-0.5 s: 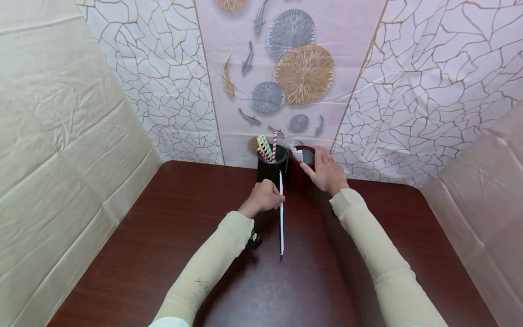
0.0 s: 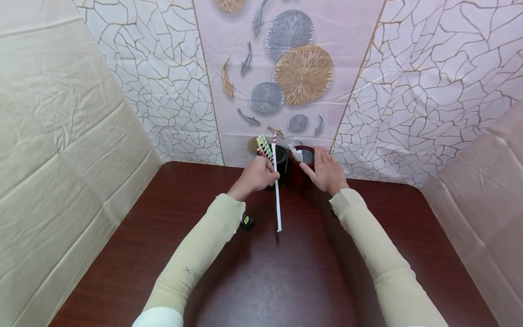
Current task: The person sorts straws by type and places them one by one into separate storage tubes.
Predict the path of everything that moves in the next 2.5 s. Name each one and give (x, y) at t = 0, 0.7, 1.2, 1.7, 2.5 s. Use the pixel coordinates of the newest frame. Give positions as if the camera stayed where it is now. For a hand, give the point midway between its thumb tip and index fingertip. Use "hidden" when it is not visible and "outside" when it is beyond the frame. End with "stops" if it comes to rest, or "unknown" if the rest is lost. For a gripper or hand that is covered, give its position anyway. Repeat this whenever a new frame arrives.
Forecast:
white paper-wrapped straw: (277, 188) (282, 133) (291, 104) (293, 106) (303, 140)
left hand: (281, 175) (287, 125) (295, 100) (298, 104) (311, 124)

